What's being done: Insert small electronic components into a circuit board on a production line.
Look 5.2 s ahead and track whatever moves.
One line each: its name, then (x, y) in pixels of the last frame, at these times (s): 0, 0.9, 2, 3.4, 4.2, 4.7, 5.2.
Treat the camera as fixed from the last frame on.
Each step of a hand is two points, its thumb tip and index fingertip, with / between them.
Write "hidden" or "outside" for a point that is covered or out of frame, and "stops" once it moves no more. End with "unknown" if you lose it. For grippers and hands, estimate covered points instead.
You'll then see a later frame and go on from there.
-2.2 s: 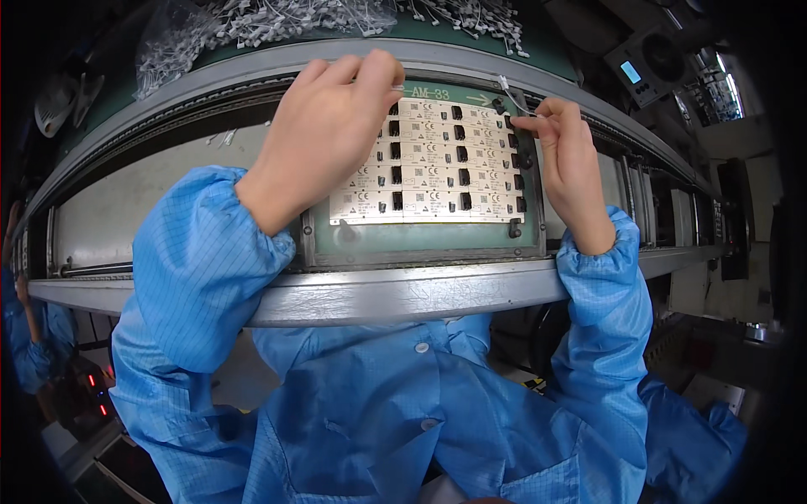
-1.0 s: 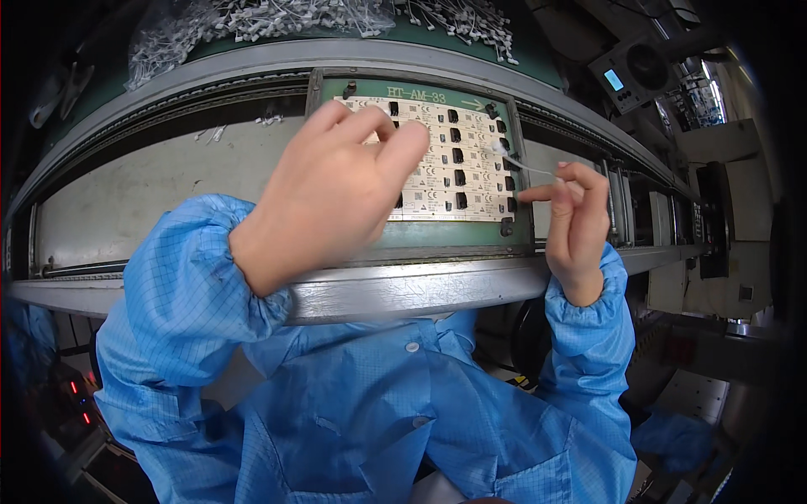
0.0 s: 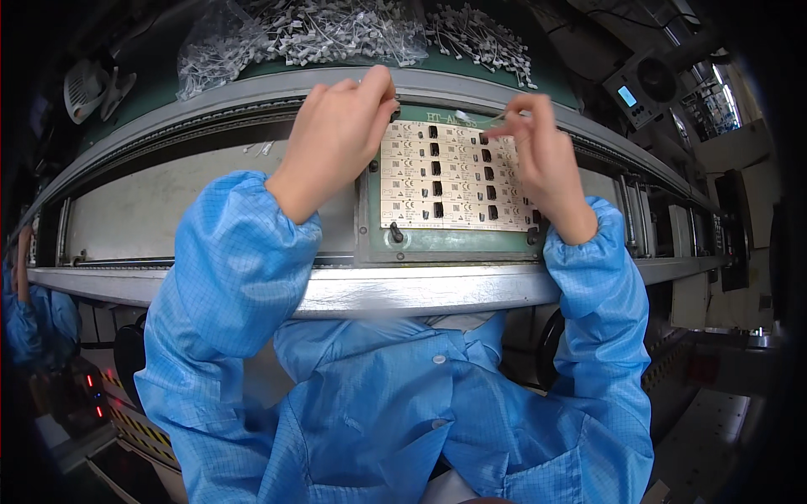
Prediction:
green carrier with circuit board panel: (454, 180) (454, 180) (454, 180) (480, 166) (456, 167) (453, 168) (439, 170)
white connector wire: (479, 122) (497, 107) (496, 108) (540, 98) (526, 107) (514, 111) (520, 110)
left hand: (393, 103)/(385, 98) (419, 126)/(412, 118) (418, 127)/(411, 112) (386, 64)/(376, 55) (359, 100)/(358, 92) (360, 106)/(354, 104) (363, 113)/(356, 109)
right hand: (507, 116)/(507, 108) (526, 118)/(523, 117) (526, 121)/(525, 121) (586, 102)/(572, 94) (580, 106)/(566, 105) stops

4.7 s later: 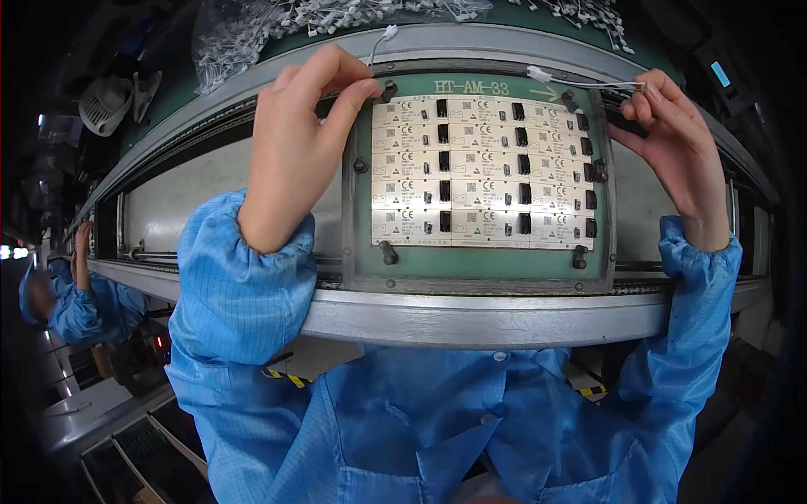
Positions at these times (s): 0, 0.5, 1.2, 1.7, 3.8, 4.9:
green carrier with circuit board panel: (484, 175) (469, 178) (466, 182) (462, 166) stops
white connector wire: (378, 45) (370, 55) (363, 68) hidden hidden hidden
white connector wire: (580, 83) (589, 83) (581, 99) hidden hidden outside
left hand: (368, 86)/(361, 84) (372, 95)/(365, 91) (354, 116)/(365, 114) (382, 124)/(384, 115) (249, 24)/(225, 14) outside
right hand: (659, 90)/(638, 89) (664, 92)/(644, 86) (652, 93)/(640, 98) (676, 99)/(653, 79) (657, 76)/(643, 57) (614, 13)/(618, 7)

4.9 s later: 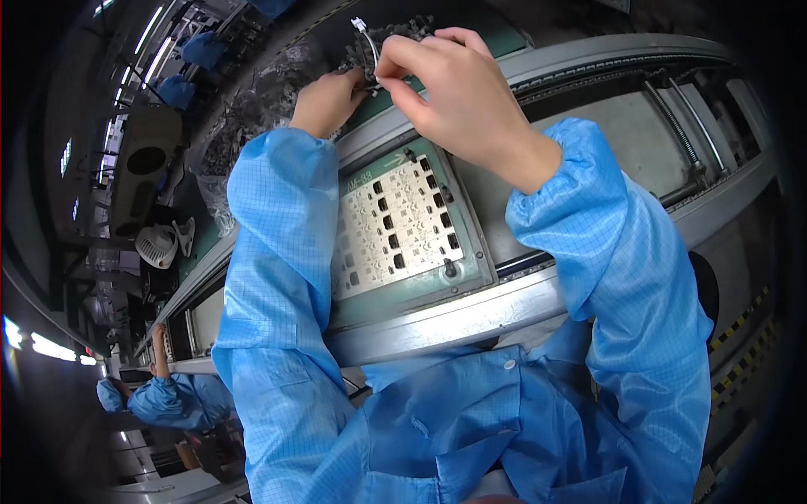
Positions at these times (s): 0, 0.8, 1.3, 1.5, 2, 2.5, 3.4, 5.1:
white connector wire: (372, 45) (377, 88) (347, 163) (349, 163) hidden hidden hidden hidden
white connector wire: hidden (293, 135) (276, 164) (280, 171) hidden hidden (338, 144) hidden
left hand: (365, 94)/(359, 85) (261, 157)/(271, 148) (256, 169)/(264, 155) (268, 175)/(271, 157) (289, 157)/(292, 144) (290, 158)/(291, 148) (385, 177)/(380, 168) (381, 163)/(380, 159)
right hand: (393, 82)/(391, 76) (403, 108)/(405, 100) (378, 180)/(377, 174) (378, 188)/(380, 183) (403, 174)/(398, 170) (393, 162)/(375, 157) (486, 37)/(489, 33) unknown

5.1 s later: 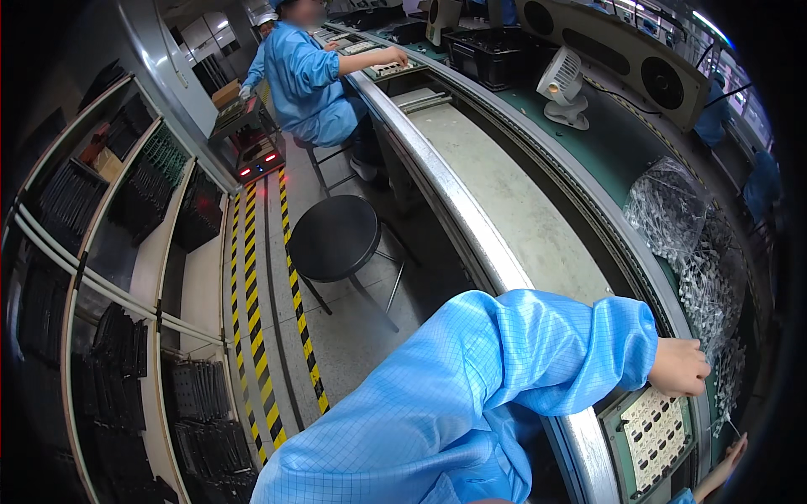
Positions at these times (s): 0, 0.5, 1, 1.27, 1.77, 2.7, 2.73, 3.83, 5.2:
left hand: (679, 398)/(681, 396) (667, 415)/(675, 405) (670, 413)/(676, 403) (671, 411)/(677, 402) (669, 407)/(675, 401) (661, 409)/(671, 401) (661, 410)/(670, 402) (666, 407)/(671, 402) (660, 369)/(666, 375)

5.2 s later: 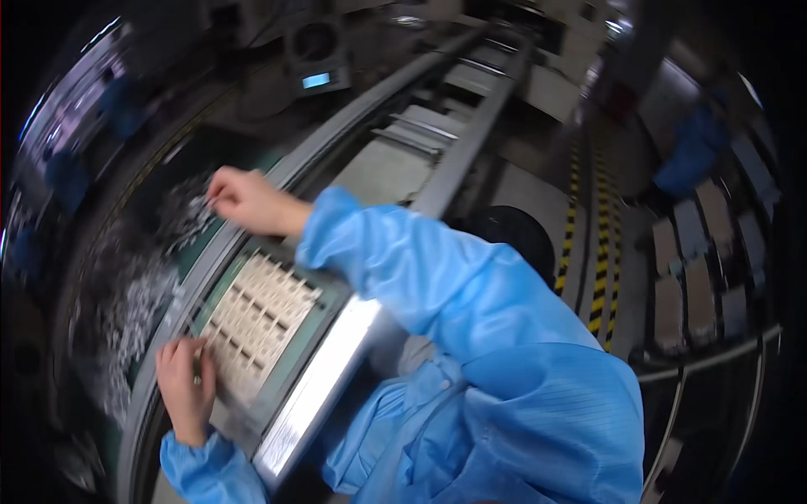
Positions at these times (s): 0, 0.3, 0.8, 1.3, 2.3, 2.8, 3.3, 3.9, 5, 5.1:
white connector wire: hidden hidden (175, 343) (181, 341) (174, 322) (185, 345) (184, 345) (184, 343) (191, 347) (190, 346)
left hand: (198, 355)/(198, 345) (169, 361)/(168, 349) (195, 370)/(189, 359) (208, 360)/(205, 358) (200, 363)/(197, 353) (211, 364)/(207, 361) (210, 364)/(206, 365) (208, 358)/(205, 356) (215, 374)/(214, 365) (218, 379)/(218, 367)
right hand: (216, 203)/(213, 194) (213, 202)/(214, 194) (244, 257)/(242, 255) (260, 261)/(255, 256) (281, 245)/(260, 267) (244, 199)/(249, 191) (245, 157)/(244, 150) (246, 141)/(242, 135) unknown

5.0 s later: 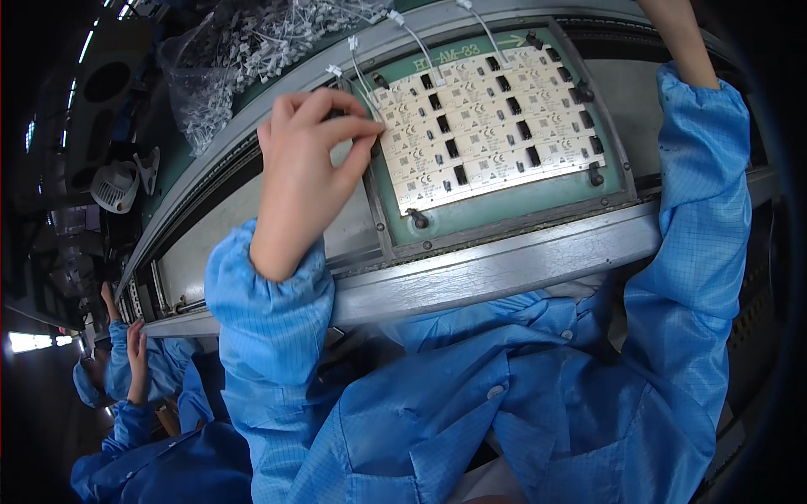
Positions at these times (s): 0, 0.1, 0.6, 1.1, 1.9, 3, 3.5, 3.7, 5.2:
white connector wire: hidden hidden hidden outside (429, 61) (437, 63) stops
white connector wire: hidden hidden hidden outside (327, 68) (344, 102) (360, 96) (367, 95) (353, 115)
white connector wire: hidden hidden hidden hidden hidden hidden outside outside (504, 45)
left hand: (364, 141)/(371, 129) (364, 150)/(376, 135) outside outside (345, 117)/(349, 114) (385, 151)/(382, 147) (385, 159)/(388, 148) (379, 146)/(385, 129) (192, 56)/(201, 48)

